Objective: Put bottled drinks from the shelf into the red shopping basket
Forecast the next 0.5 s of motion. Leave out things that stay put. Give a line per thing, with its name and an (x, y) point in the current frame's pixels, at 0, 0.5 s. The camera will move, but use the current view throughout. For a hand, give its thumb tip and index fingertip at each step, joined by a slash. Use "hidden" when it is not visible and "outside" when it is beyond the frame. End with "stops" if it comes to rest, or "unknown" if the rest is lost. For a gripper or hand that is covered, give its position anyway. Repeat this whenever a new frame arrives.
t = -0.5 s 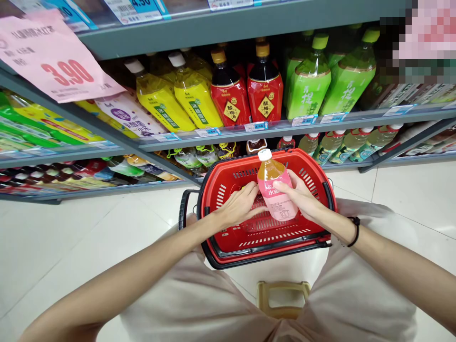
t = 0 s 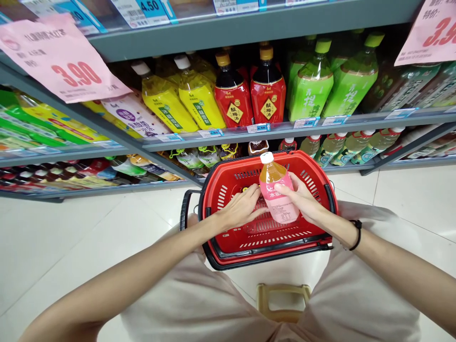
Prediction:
left hand: (269, 209)/(267, 192) (260, 193)/(263, 186)
right hand: (272, 188)/(276, 176) (276, 178)/(272, 177)

